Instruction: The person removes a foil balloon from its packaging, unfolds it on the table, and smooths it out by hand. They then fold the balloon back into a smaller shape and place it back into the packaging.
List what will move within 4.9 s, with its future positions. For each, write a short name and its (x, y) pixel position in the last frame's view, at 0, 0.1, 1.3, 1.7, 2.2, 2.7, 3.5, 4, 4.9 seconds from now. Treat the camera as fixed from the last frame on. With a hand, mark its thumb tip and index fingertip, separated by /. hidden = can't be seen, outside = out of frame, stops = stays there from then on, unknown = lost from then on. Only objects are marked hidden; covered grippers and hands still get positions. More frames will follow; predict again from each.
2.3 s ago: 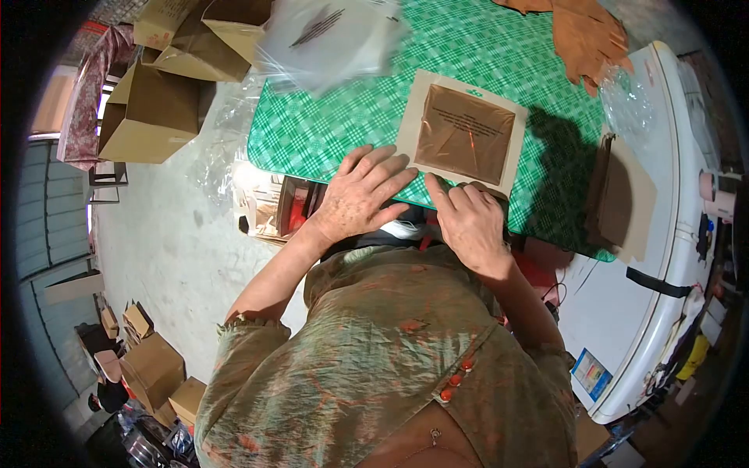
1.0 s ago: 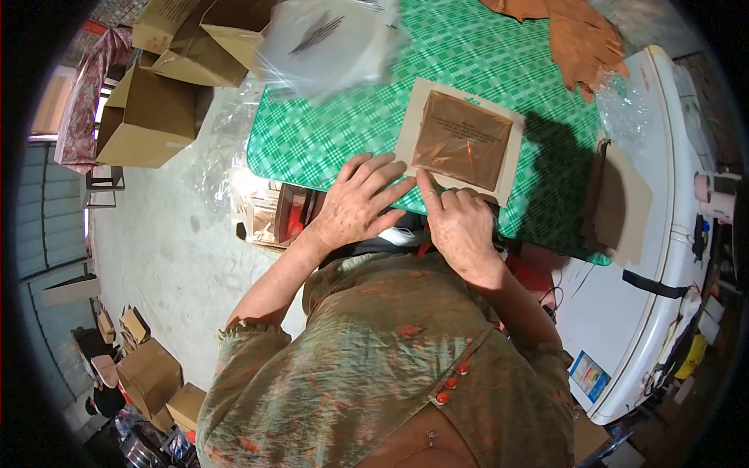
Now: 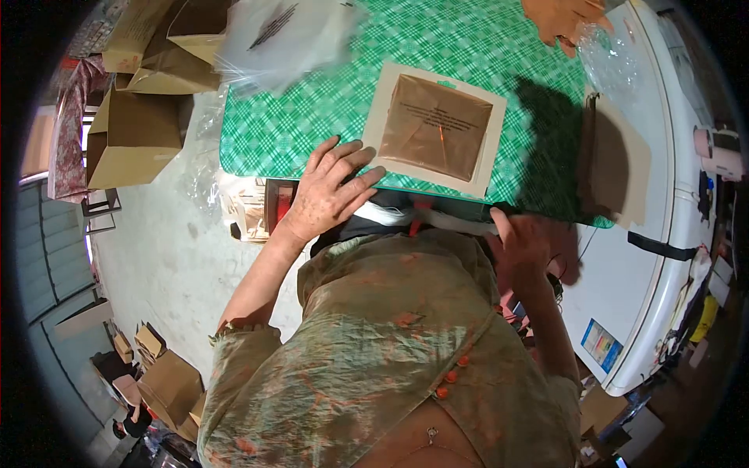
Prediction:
bagged copper balloon on beige card: (435, 128) (435, 128) (445, 128) (447, 125) (422, 133) (399, 148) (287, 156) (255, 208) hidden
left hand: (369, 191)/(380, 170) (369, 192)/(381, 172) (382, 153)/(378, 147) (383, 149)/(379, 143) (371, 167)/(376, 145) (327, 195)/(324, 204) (271, 197)/(279, 195) (256, 226)/(252, 220) (263, 70)/(233, 26)
right hand: (489, 232)/(493, 213) (484, 226)/(485, 209) (483, 194)/(490, 194) (484, 194)/(490, 192) (485, 180)/(491, 161) (477, 175)/(476, 155) (390, 170)/(392, 145) (397, 165)/(393, 153) outside

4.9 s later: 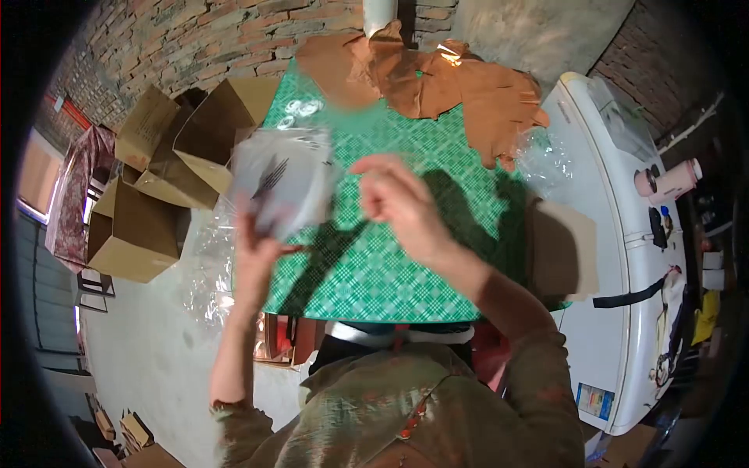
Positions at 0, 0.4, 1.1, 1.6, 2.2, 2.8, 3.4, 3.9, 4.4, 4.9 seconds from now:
copper foil balloon with triangular hole: (421, 89) (421, 89) (416, 88) (425, 84) (417, 79) (390, 55) (409, 40) (379, 210) (388, 230) (389, 223)
left hand: (276, 242)/(248, 195) (232, 179)/(233, 184) (277, 93)/(276, 77) (421, 91)/(418, 86) (410, 89)/(412, 95) outside (368, 6)/(373, 1) (372, 271)/(382, 258) (372, 295)/(371, 255) (393, 282)/(386, 239)
right hand: (375, 175)/(354, 172) (404, 123)/(405, 100) (428, 106)/(430, 98) (424, 101)/(427, 94) (422, 94)/(419, 87) (412, 101)/(411, 92) (430, 70)/(419, 78) (448, 149)/(451, 141) (464, 187)/(481, 164) (431, 214)/(442, 185)

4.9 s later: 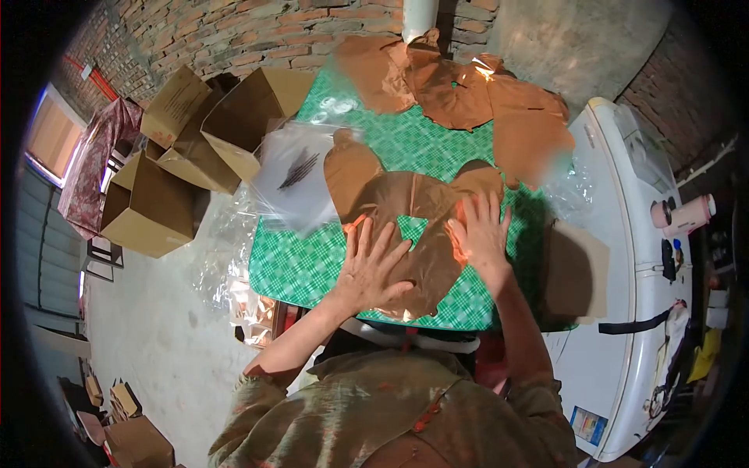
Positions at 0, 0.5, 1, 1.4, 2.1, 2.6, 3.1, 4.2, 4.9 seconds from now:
wide copper foil balloon: (377, 74) (377, 74) (379, 65) (377, 66) (373, 65) (374, 64) (372, 63) (238, 86) (159, 200)
left hand: (411, 285)/(409, 243) (377, 177)/(374, 141) (395, 117)/(396, 100) (388, 99)/(387, 98) (379, 90)/(376, 92) (378, 93)/(381, 95) (386, 99)/(384, 95) (170, 97)/(168, 95) (127, 164)/(123, 168)
right hand: (454, 224)/(468, 196) (414, 121)/(410, 108) (404, 103)/(403, 104) (396, 97)/(402, 99) (393, 113)/(391, 103) (390, 98)/(395, 98) (389, 92)/(391, 88) (377, 103)/(378, 87) (282, 231)/(251, 198)

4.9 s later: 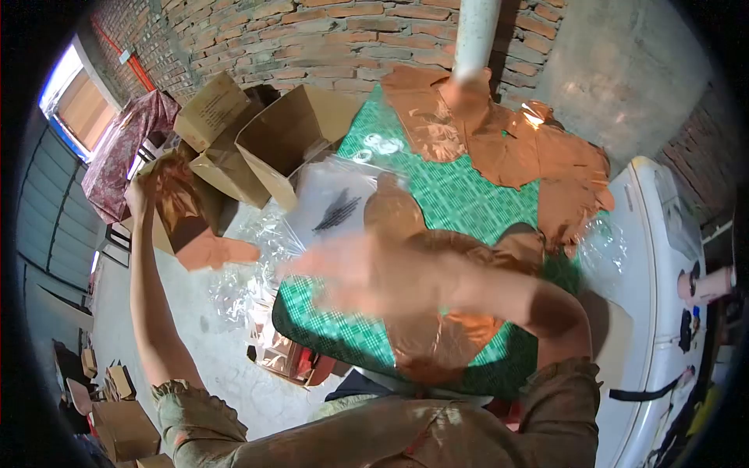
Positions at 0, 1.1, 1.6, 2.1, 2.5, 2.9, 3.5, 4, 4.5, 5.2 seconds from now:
wide copper foil balloon: (185, 213) (457, 158) (542, 147) (504, 196) (476, 229) (481, 281) (468, 283) (460, 283) (459, 287) (456, 296)
left hand: (153, 171)/(150, 174) (556, 12)/outside (686, 54)/(657, 40) unknown
right hand: (323, 310)/(290, 270) (514, 309)/(517, 263) (506, 254)/(491, 241) unknown

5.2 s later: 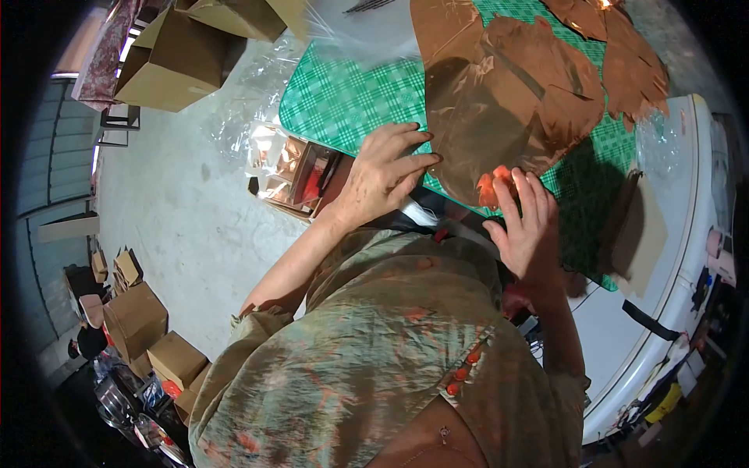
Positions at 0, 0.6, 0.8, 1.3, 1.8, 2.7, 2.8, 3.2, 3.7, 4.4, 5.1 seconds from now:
left hand: (417, 173)/(433, 162) (416, 176)/(433, 170) (415, 176)/(434, 170) (428, 172)/(444, 159) (468, 134)/(480, 105) (467, 134)/(477, 102) (468, 134)/(477, 101) (470, 135)/(473, 97) (472, 141)/(476, 101) (470, 137)/(474, 101) (541, 73)/(539, 45)
right hand: (489, 229)/(498, 180) (482, 236)/(490, 192) (482, 234)/(492, 191) (480, 233)/(494, 192) (480, 231)/(495, 191) (528, 100)/(545, 76) (529, 100)/(545, 75) (531, 101)/(548, 77) (543, 125)/(562, 99) (609, 76)/(618, 87) (646, 56)/(648, 61)

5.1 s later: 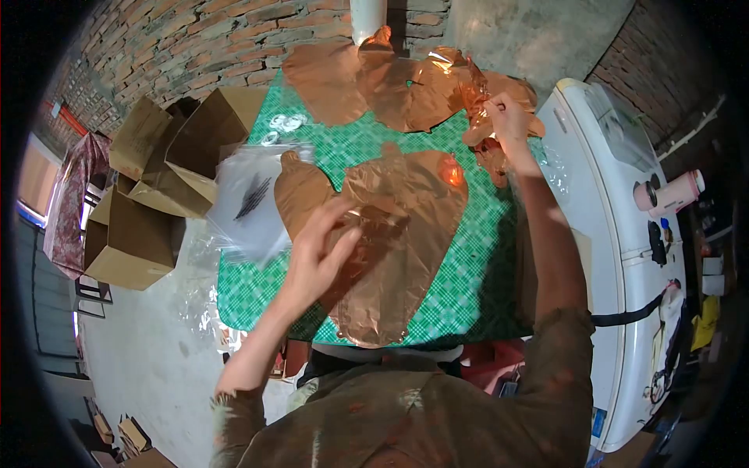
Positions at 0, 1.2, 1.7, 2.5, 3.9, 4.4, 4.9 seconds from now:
long copper foil balloon: (497, 117) (324, 61) (298, 205) (251, 274) (351, 274) (351, 270) (385, 253)
long copper foil balloon: hidden (555, 45) (495, 121) (479, 108) stops
left hand: (359, 235)/(354, 206) (215, 95)/(238, 108) (216, 184)/(235, 190) (223, 194)/(248, 221) (354, 350)/(363, 355) (357, 356)/(366, 353) (340, 355)/(338, 352)
right hand: (484, 103)/(488, 106) (600, 82)/(593, 83) (498, 97)/(491, 81) (385, 247)/(379, 212) (388, 149)/(396, 147) (375, 153)/(383, 149) (375, 156)/(381, 152)

